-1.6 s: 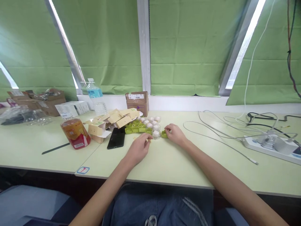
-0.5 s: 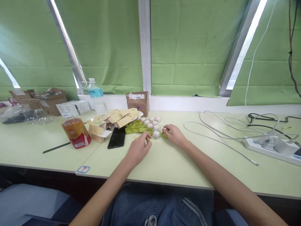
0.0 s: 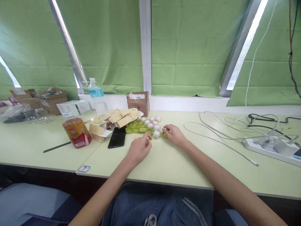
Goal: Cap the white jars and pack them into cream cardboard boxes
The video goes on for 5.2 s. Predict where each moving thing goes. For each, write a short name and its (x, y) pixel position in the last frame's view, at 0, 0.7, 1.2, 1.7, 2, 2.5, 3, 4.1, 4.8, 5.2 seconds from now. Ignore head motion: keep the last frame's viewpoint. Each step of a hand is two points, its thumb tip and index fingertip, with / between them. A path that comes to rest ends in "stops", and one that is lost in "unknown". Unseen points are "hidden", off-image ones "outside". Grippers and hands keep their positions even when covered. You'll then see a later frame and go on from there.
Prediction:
small yellow stick: (150, 140) (152, 140) (152, 140) (152, 138) (152, 139) (153, 139) (153, 138) (155, 134) hidden hidden
left hand: (148, 142)/(151, 140) (152, 141)/(155, 137) (151, 141)/(153, 136) (150, 139)/(151, 142) (150, 140)/(150, 143) (150, 141)/(150, 143) (151, 139)/(152, 142) (152, 138)/(152, 138) (152, 140)/(152, 142) (153, 141)/(153, 143)
right hand: (164, 129)/(163, 130) (152, 138)/(152, 140) (154, 140)/(154, 142) (151, 140)/(152, 141) (153, 140)/(155, 144) (156, 139)/(158, 143) (154, 143)/(153, 141) (157, 132)/(158, 132) (167, 133)/(167, 134) (167, 137)/(165, 138)

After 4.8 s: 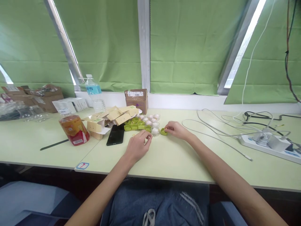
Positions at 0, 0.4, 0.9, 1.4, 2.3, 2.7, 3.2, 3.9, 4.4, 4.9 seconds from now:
green plastic cap: (163, 132) (162, 134) (151, 138) (150, 137) stops
left hand: (150, 137)/(151, 139) (151, 138)/(151, 140) (157, 145)/(157, 131) (154, 142)/(154, 129) (150, 137)/(152, 128) stops
right hand: (165, 130)/(165, 132) (165, 134)/(163, 135) (154, 140)/(155, 143) (153, 138)/(153, 142) (150, 135)/(149, 136) (150, 135)/(148, 138) (150, 134)/(149, 139) (152, 132)/(150, 138) (151, 134)/(150, 140) (151, 135)/(149, 136)

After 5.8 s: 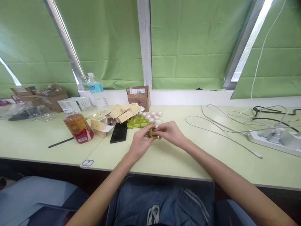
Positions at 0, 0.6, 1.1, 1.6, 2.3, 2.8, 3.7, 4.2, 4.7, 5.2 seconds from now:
left hand: (154, 137)/(156, 127) (152, 137)/(158, 128) (152, 138)/(158, 128) (153, 138)/(158, 128) (154, 138)/(158, 130) (158, 139)/(157, 129) (158, 139)/(157, 129) (155, 138)/(157, 128) (153, 130)/(155, 128) (152, 129)/(150, 130)
right hand: (154, 133)/(153, 135) (153, 133)/(152, 131) (153, 132)/(152, 131) (153, 133)/(152, 131) (153, 134)/(153, 133) (153, 134)/(153, 134) (154, 134)/(156, 134) (154, 133)/(154, 133) (160, 131)/(152, 130) (154, 132)/(153, 129)

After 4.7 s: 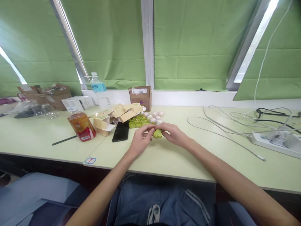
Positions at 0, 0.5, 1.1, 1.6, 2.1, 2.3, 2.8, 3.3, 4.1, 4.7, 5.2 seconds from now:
green plastic cap: (158, 133) (156, 131) (158, 137) (159, 137) (160, 135) (156, 130) (154, 131) (154, 134) (169, 126) stops
left hand: (155, 130)/(158, 127) (155, 128)/(152, 129) (152, 133)/(153, 135) (152, 134)/(152, 136) (155, 132)/(155, 135) (154, 129)/(155, 130) (154, 133)/(152, 134) (154, 135)/(152, 135) (161, 130)/(159, 125) (160, 119)/(159, 119) (159, 116)/(164, 121)
right hand: (162, 131)/(154, 130) (156, 131)/(155, 129) (156, 139)/(154, 134) (157, 138)/(155, 135) (158, 136)/(155, 132) (159, 130)/(154, 126) (158, 132)/(153, 130) (157, 134)/(152, 131) (172, 124)/(170, 126) stops

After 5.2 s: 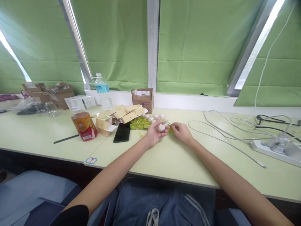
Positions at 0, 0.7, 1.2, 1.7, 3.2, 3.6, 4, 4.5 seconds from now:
small white jar: (161, 128) (164, 130) (163, 128) (163, 125) (165, 125) (165, 125) (164, 125) (166, 122)
left hand: (160, 118)/(166, 123) (172, 131)/(166, 127) (171, 131)/(166, 128) (169, 123)/(163, 121) (167, 123)/(165, 123) (167, 123)/(164, 125) (167, 124)/(162, 124) (168, 126)/(169, 117)
right hand: (171, 126)/(170, 129) (173, 124)/(173, 128) (174, 122)/(175, 127) (173, 117)/(171, 125) (167, 129)/(166, 121) (166, 130)/(165, 124) (164, 130)/(165, 124) (164, 128)/(168, 120)

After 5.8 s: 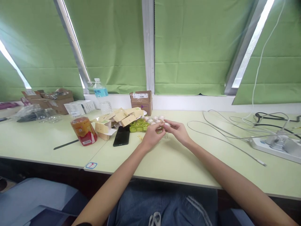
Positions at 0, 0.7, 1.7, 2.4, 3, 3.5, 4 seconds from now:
small white jar: (166, 125) (167, 125) (164, 123) (163, 125) (162, 128) (165, 131) (166, 133)
left hand: (165, 130)/(168, 126) (166, 130)/(167, 123) (166, 128)/(162, 123) (166, 127)/(163, 121) (166, 128)/(160, 126) (168, 132)/(162, 130) (170, 134)/(164, 132)
right hand: (164, 126)/(162, 120) (164, 128)/(163, 120) (164, 127)/(164, 120) (166, 128)/(163, 123) (167, 128)/(165, 124) (164, 139)/(164, 130) (162, 140)/(169, 132)

